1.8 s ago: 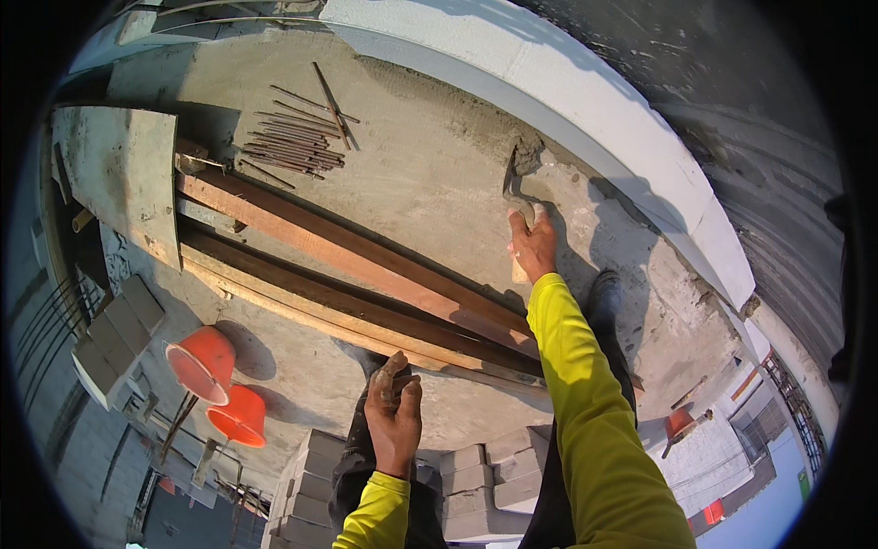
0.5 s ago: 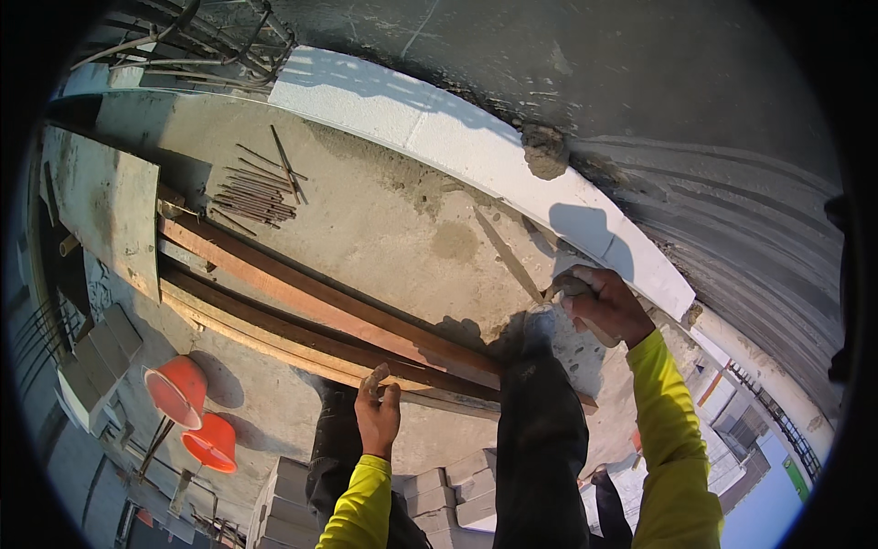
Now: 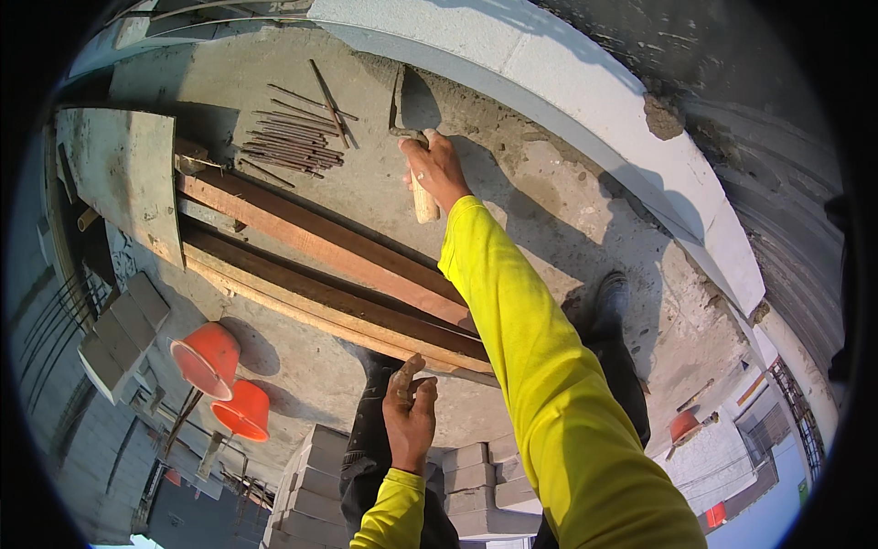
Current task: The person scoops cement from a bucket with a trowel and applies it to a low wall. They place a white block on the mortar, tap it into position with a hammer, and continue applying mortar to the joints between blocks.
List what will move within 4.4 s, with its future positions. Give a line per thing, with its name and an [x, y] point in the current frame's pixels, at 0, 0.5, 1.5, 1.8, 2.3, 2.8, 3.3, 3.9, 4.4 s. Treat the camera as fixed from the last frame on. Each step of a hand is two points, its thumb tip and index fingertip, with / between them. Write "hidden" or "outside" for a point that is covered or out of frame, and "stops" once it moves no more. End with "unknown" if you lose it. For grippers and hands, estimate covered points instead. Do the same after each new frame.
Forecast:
steel trowel with wooden handle: [406, 137] [517, 212] [685, 306] [669, 290] [629, 267] [673, 285] [597, 236] [588, 223] [595, 233]
left hand: [428, 383]/[421, 361] [450, 381]/[445, 357] [463, 381]/[447, 359] [472, 385]/[459, 362] [468, 388]/[457, 365] [463, 391]/[451, 369] [451, 391]/[444, 367] stops
right hand: [404, 143]/[413, 151] [518, 213]/[526, 206] [665, 304]/[667, 306] [652, 285]/[660, 290] [606, 280]/[619, 277] [654, 283]/[655, 293] [560, 240]/[578, 239] [556, 222]/[574, 227] [558, 228]/[572, 233]

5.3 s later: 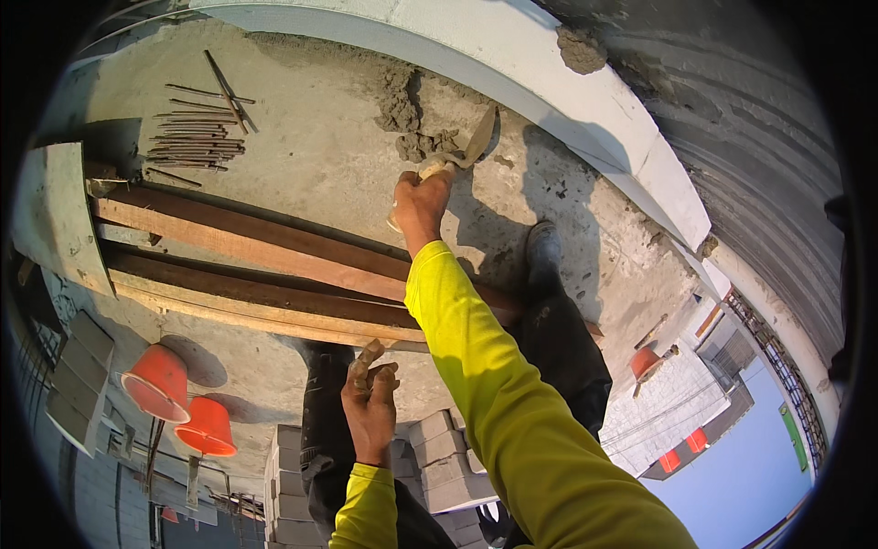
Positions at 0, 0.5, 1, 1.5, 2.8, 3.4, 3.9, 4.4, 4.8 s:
steel trowel with wooden handle: [453, 161] [470, 235] [436, 110] [523, 139] [408, 184] [387, 177] [419, 161] [405, 182] [392, 130]
left hand: [385, 369]/[380, 347] [387, 369]/[381, 344] [392, 367]/[386, 348] [396, 358]/[388, 337] [395, 362]/[387, 339] [383, 367]/[376, 343] [395, 368]/[388, 344] [410, 363]/[399, 341] [400, 368]/[393, 345]
right hand: [395, 175]/[425, 163] [473, 247]/[472, 228] [433, 133]/[443, 110] [535, 185]/[535, 156] [407, 223]/[418, 195] [386, 200]/[396, 178] [433, 176]/[445, 162] [415, 209]/[421, 181] [378, 163]/[394, 138]

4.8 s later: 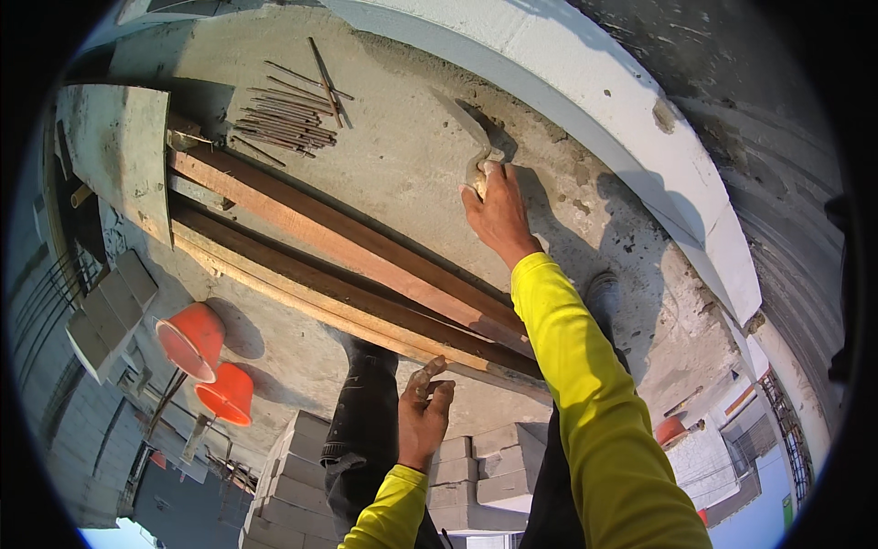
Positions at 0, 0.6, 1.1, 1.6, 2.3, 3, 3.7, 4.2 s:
steel trowel with wooden handle: [483, 155] [526, 143] [608, 205] [655, 248] [462, 170] [587, 234] [603, 209] [614, 217]
left hand: [445, 385]/[443, 362] [441, 384]/[437, 361] [461, 381]/[454, 359] stops
right hand: [465, 185]/[484, 163] [505, 162]/[519, 156] [595, 218]/[607, 214] [645, 262]/[653, 249] [470, 179]/[465, 189] [580, 269]/[592, 248] [594, 228]/[604, 212] [601, 231]/[616, 221]

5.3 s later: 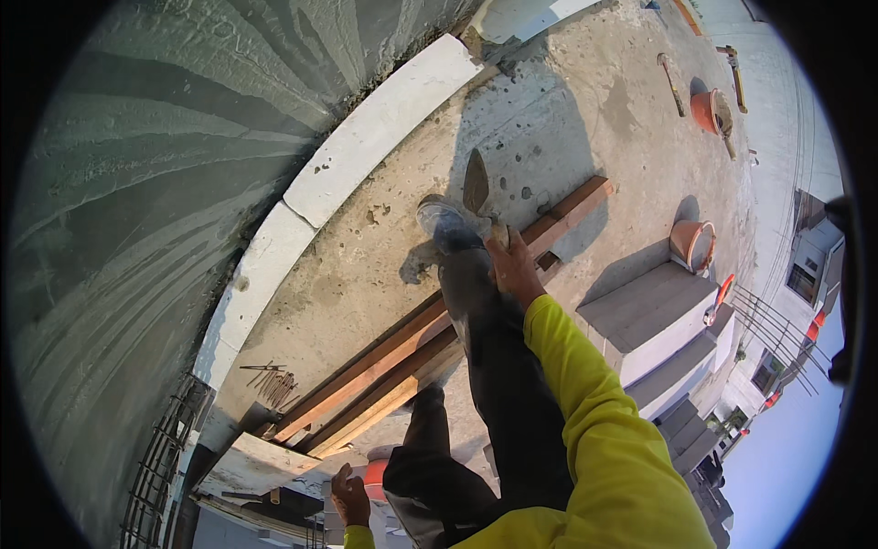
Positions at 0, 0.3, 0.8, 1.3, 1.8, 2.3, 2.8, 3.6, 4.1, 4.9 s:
steel trowel with wooden handle: [488, 217] [474, 174] [479, 176] [470, 116] [429, 145] [382, 196] [339, 242] [350, 278] [467, 306] [653, 292]
left hand: [355, 478]/[349, 464] [355, 427]/[340, 397] [323, 403]/[317, 353] [317, 393]/[307, 348] [318, 395]/[313, 353] [283, 420]/[284, 379] [287, 433]/[286, 395] [292, 429]/[284, 398] [337, 391]/[319, 356] [562, 124]/[534, 97]
right hand: [485, 239]/[493, 244] [476, 194]/[490, 197] [477, 199]/[495, 195] [468, 136]/[483, 131] [423, 170]/[444, 161] [375, 224]/[398, 208] [341, 271]/[360, 252] [341, 309]/[356, 303] [463, 336]/[470, 335] [638, 311]/[640, 312]

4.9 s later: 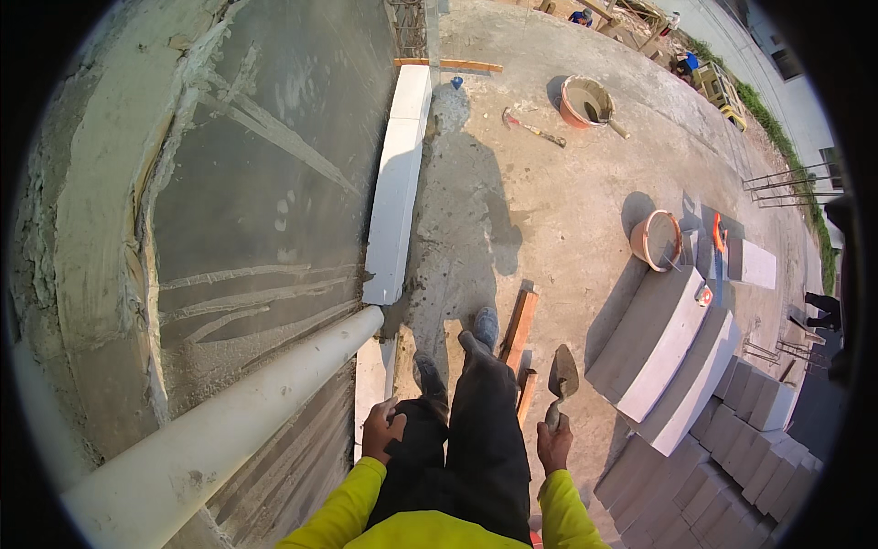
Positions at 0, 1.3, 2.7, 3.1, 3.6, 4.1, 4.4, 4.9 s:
steel trowel with wooden handle: [558, 398] [461, 121] [451, 212] [437, 229] [423, 149] [463, 177] [460, 181] [447, 171]
left hand: [401, 417]/[392, 401] [419, 312]/[415, 290] [435, 335]/[424, 321] [433, 335]/[423, 323] [436, 338]/[427, 323] [435, 344]/[424, 330] [435, 338]/[424, 326] [433, 336]/[420, 326]
right hand: [543, 423]/[552, 417] [465, 135]/[469, 124] [452, 225]/[458, 222] [440, 230]/[441, 232] [416, 160]/[415, 157] [453, 196]/[458, 190] [457, 196]/[464, 189] [449, 187]/[453, 180]

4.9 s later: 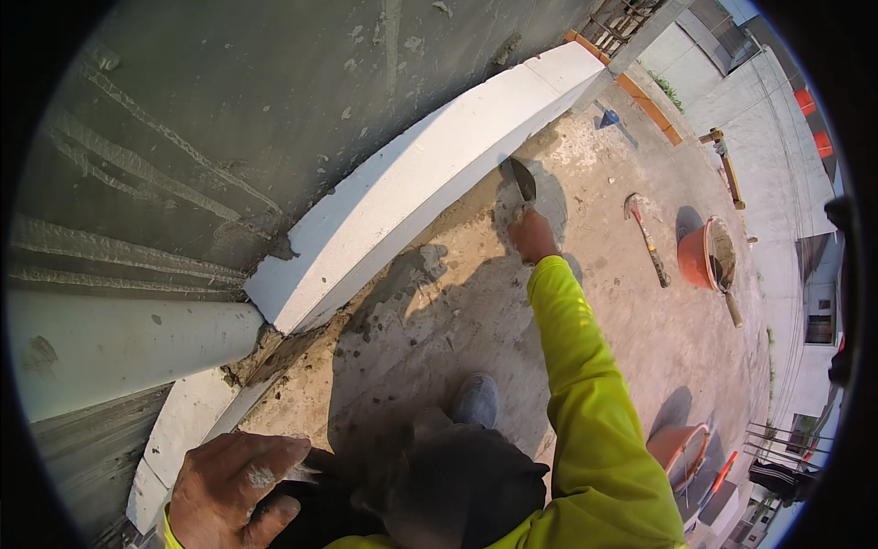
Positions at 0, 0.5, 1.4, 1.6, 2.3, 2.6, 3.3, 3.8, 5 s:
steel trowel with wooden handle: [525, 203] [488, 243] [465, 282] [470, 274] [426, 308] [420, 329] [540, 109] [475, 291] [406, 345]
left hand: [309, 504]/[296, 456] [314, 518]/[296, 462] [297, 529]/[294, 476] [298, 534]/[294, 480] outside/[278, 493] [285, 537]/[268, 480] outside/[255, 498] [281, 547]/[255, 482] outside/[208, 495]
right hand: [512, 225]/[523, 221] [479, 275]/[491, 262] [466, 315]/[476, 301] [463, 312]/[473, 296] [418, 340]/[428, 334] [431, 348]/[424, 354] [505, 128]/[515, 119] [458, 316]/[466, 311] [411, 385]/[412, 355]

